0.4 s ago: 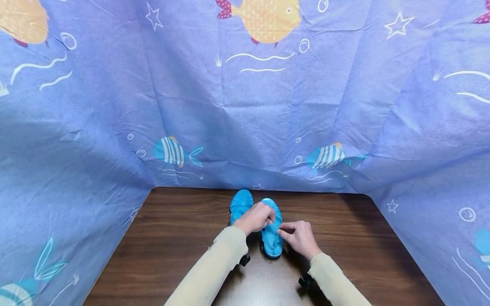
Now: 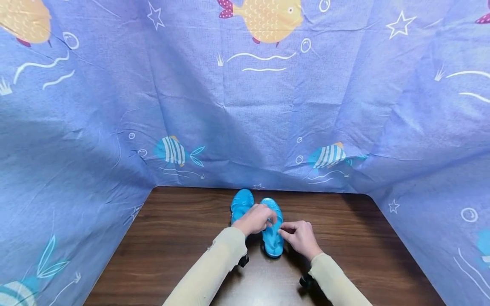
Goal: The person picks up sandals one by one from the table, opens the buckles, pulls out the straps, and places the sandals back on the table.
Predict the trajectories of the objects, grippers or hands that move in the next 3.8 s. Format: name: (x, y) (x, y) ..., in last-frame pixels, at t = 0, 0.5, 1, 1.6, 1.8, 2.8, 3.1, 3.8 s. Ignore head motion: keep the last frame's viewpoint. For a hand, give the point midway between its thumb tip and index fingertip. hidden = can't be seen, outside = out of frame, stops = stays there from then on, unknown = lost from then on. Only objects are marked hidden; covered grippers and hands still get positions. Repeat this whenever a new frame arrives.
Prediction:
blue sandal: (272, 229) (272, 228) (272, 226) (271, 226) (271, 226) (271, 221) (270, 218) (269, 214)
left hand: (274, 226) (280, 231) (275, 226) (269, 239) (267, 242) (267, 237) (267, 234) (266, 230)

